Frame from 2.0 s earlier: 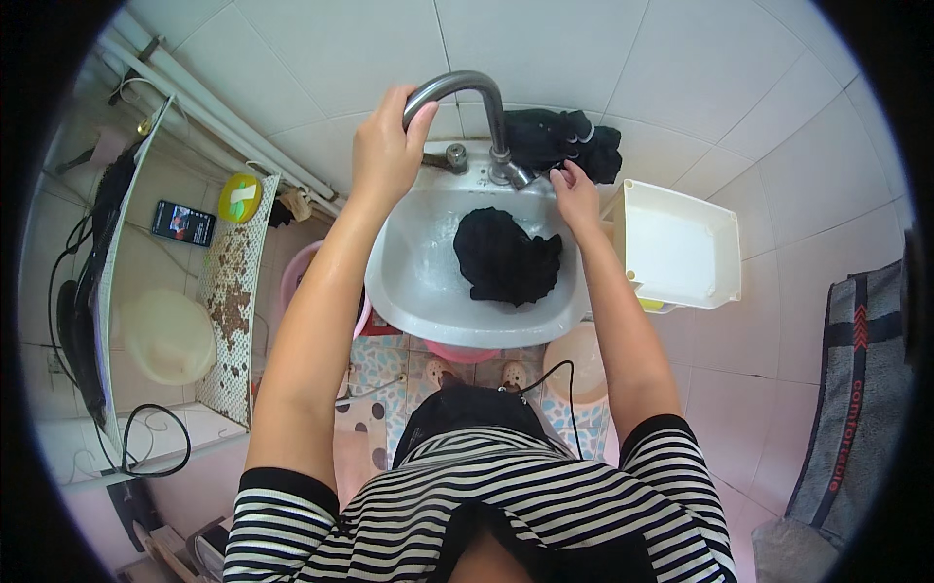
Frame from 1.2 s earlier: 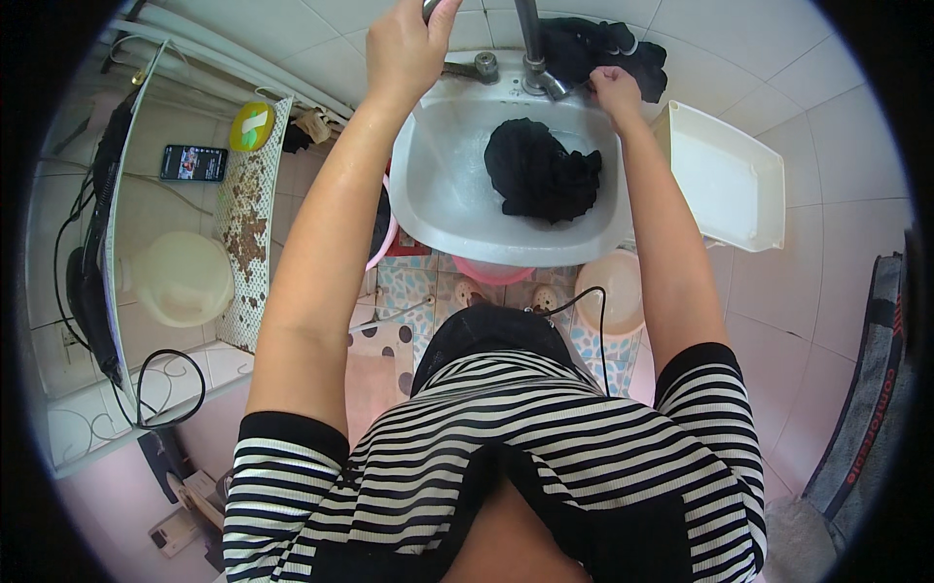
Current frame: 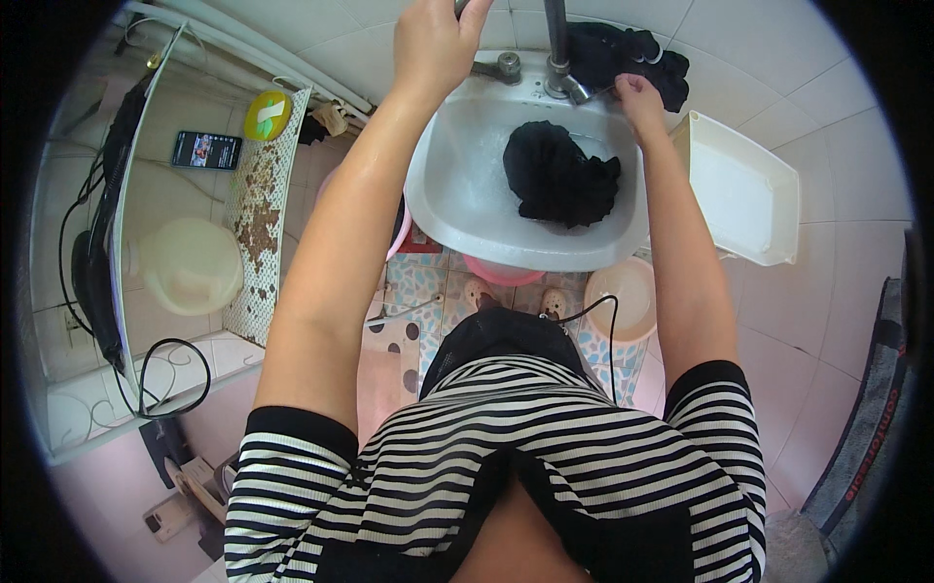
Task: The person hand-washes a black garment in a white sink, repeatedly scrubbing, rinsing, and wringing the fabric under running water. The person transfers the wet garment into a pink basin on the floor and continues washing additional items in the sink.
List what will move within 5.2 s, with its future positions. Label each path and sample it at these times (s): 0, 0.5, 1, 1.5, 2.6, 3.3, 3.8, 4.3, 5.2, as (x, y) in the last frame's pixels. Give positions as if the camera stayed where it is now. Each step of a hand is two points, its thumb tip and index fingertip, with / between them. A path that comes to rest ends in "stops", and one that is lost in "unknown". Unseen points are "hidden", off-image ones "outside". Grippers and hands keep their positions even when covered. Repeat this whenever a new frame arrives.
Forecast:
wet black garment: (559, 176) (555, 165) (545, 161) (553, 156) (556, 144) (549, 148) (551, 157) (552, 165) (551, 172)
curved metal faucet spout: (555, 15) (553, 8) (554, 23) (441, 22) stops
left hand: outside outside outside (485, 108)/(472, 77) (545, 177)/(538, 148) (535, 163)/(524, 158) (535, 109)/(564, 129) (527, 132)/(540, 148) (531, 167)/(523, 166)
right hand: (617, 77)/(622, 78) (510, 204)/(525, 165) (512, 206)/(524, 178) (569, 142)/(555, 144) (549, 168)/(557, 142) (543, 185)/(555, 169) (608, 157)/(571, 150) (617, 155)/(604, 157) (556, 168)/(561, 174)

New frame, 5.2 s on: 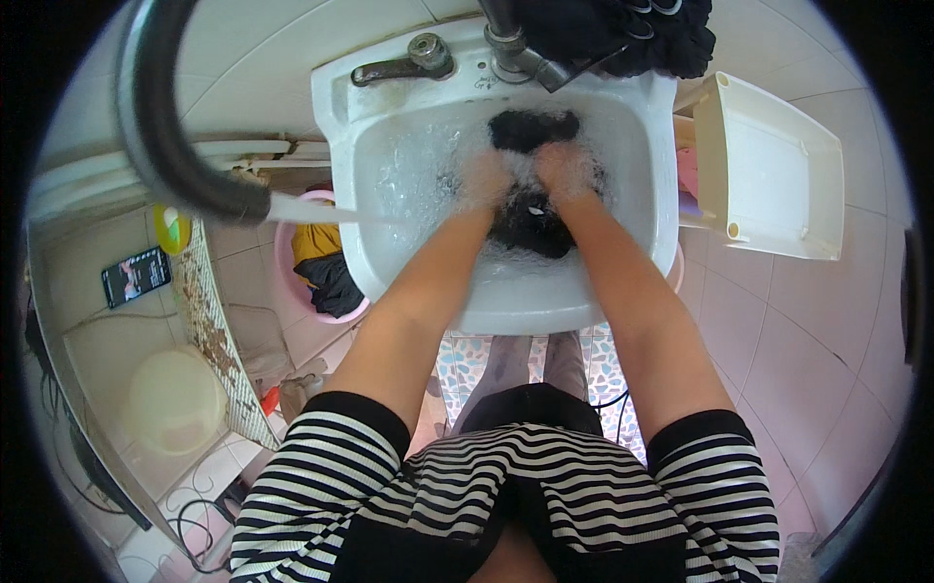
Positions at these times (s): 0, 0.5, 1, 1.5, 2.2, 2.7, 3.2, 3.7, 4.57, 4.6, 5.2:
wet black garment: (530, 182) (563, 201) (523, 210) (543, 178) (516, 206) (529, 168) (516, 177) (531, 167) (523, 196) (524, 195) (520, 185)
left hand: (503, 164)/(493, 164) (562, 220)/(545, 177) (508, 164)/(499, 162) (533, 161)/(526, 145) (503, 149)/(487, 146) (551, 168)/(533, 153) (525, 176)/(509, 169) (532, 144)/(510, 149) (509, 148)/(500, 139) (509, 144)/(500, 134) (536, 196)/(511, 157)
right hand: (535, 160)/(544, 163) (551, 145)/(570, 121) (518, 169)/(529, 155) (554, 94)/(544, 112) (514, 167)/(521, 153) (547, 104)/(543, 116) (528, 178)/(540, 171) (529, 124)/(532, 128) (511, 160)/(528, 139) (510, 157)/(528, 138) (535, 167)/(549, 149)

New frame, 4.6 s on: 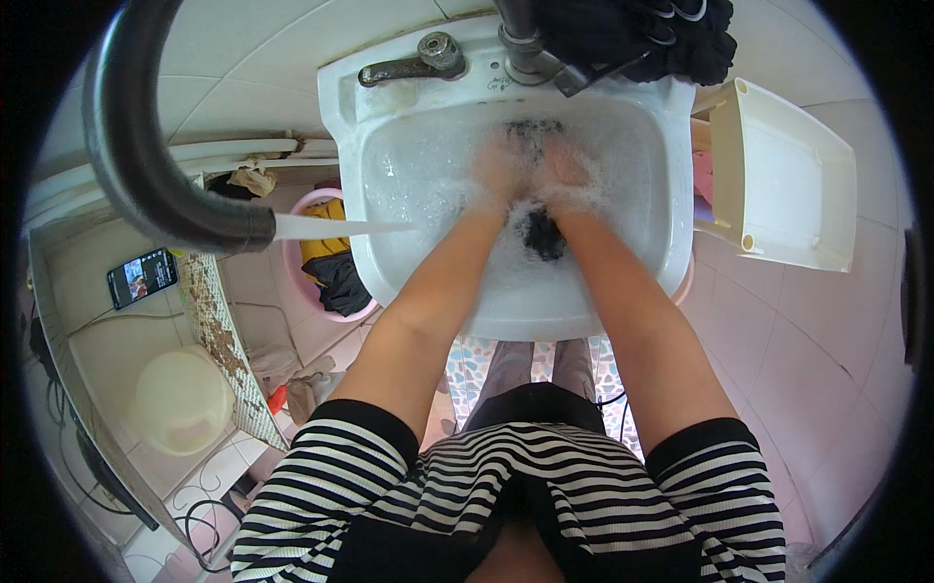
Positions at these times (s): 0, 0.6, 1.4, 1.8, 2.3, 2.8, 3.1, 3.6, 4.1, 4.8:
wet black garment: (537, 197) (535, 188) (532, 199) (521, 187) (525, 183) (541, 173) (556, 196) outside (582, 230) outside
left hand: (523, 144)/(514, 134) (551, 201)/(527, 160) (523, 148)/(509, 149) (531, 200)/(501, 164) (510, 174)/(505, 163) (522, 173)/(508, 154) (534, 169)/(502, 140) unknown
right hand: (524, 157)/(542, 138) (550, 170)/(564, 151) (523, 147)/(536, 137) (541, 188)/(551, 166) (532, 169)/(545, 155) (560, 175)/(561, 146) (574, 217)/(591, 147) (552, 219)/(622, 110) (508, 210)/(481, 211) unknown

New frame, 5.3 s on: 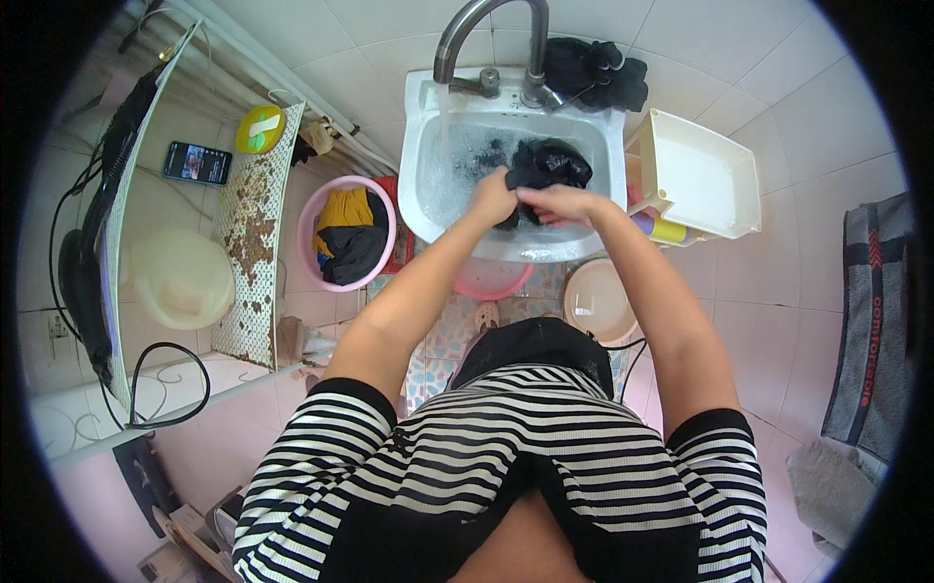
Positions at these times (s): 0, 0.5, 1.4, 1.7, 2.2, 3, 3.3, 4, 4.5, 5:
wet black garment: (539, 173) (562, 52) (568, 111) (549, 141) (515, 177) (559, 103) (496, 178) (518, 211) (503, 200) (494, 200)
curved metal faucet spout: (479, 9) (479, 9) (479, 9) (466, 21) (540, 19) (539, 51) (539, 62) stops
left hand: (520, 187)/(511, 171) outside (567, 117)/(560, 79) (548, 136)/(535, 101) (487, 152)/(475, 148) (536, 31)/(506, 21) (422, 108)/(421, 112) (494, 155)/(488, 144) (506, 204)/(496, 185) (476, 153)/(467, 148)
right hand: (522, 185)/(531, 197) (594, 96)/(588, 100) (569, 71)/(573, 45) (464, 34)/(448, 2) outside (561, 160)/(566, 150) (519, 205)/(532, 190) (490, 223)/(511, 222) (490, 229)/(505, 206) (488, 231)/(499, 213)

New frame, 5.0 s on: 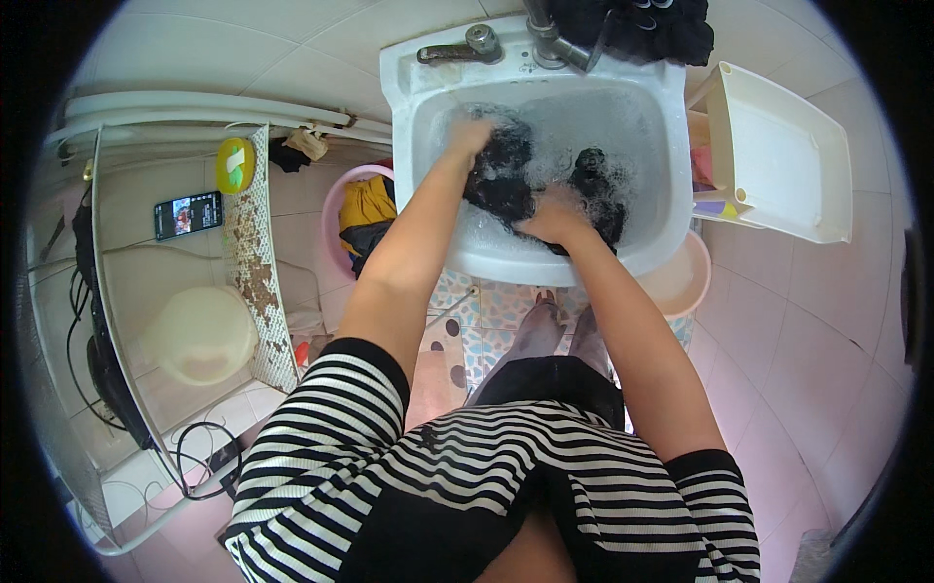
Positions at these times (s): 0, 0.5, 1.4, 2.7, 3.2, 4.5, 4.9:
wet black garment: (525, 187) (554, 182) (549, 179) (539, 175) (543, 175) (458, 94) (535, 154)
left hand: (496, 129)/(486, 121) (548, 166)/(529, 137) (516, 144)/(507, 111) (530, 181)/(514, 153) (507, 131)/(485, 118) outside (516, 139)/(508, 118)
right hand: (519, 230)/(533, 200) (523, 225)/(539, 187) (529, 225)/(546, 199) (534, 216)/(542, 195) (531, 223)/(545, 211) (620, 216)/(626, 187) (612, 218)/(611, 213)

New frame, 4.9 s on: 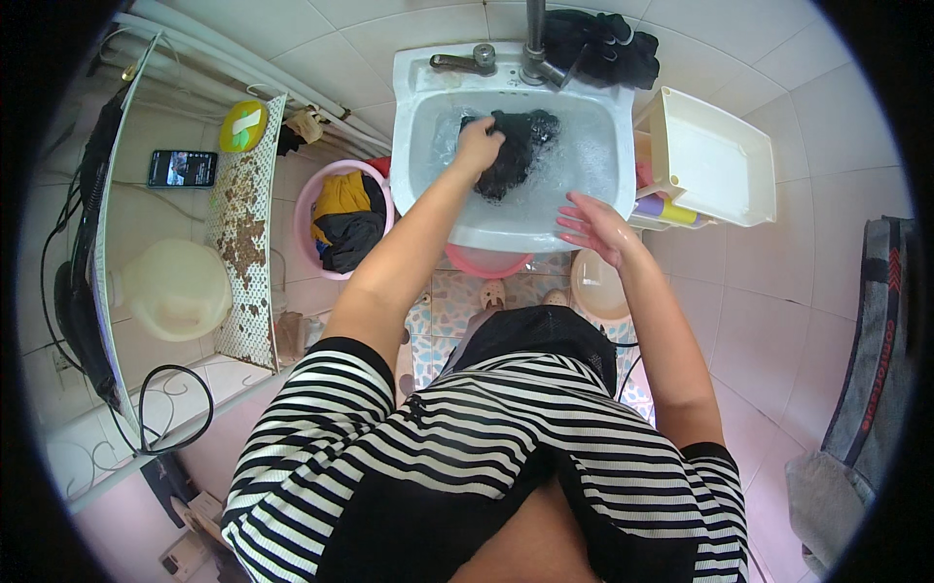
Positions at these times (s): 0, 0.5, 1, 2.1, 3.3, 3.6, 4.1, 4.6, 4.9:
wet black garment: (511, 149) (492, 77) (507, 162) (500, 199) (501, 198) (492, 189) (503, 193) (516, 189) (504, 194)
left hand: (498, 135)/(492, 120) outside (535, 233)/(548, 197) (517, 163)/(492, 153) (500, 145)/(481, 144) (474, 132)/(462, 129) (504, 143)/(480, 140) (525, 194)/(508, 172) (507, 145)/(489, 137)
right hand: (575, 192)/(570, 198) outside (537, 135)/(506, 140) (487, 233)/(515, 207) (505, 222)/(521, 223) stops

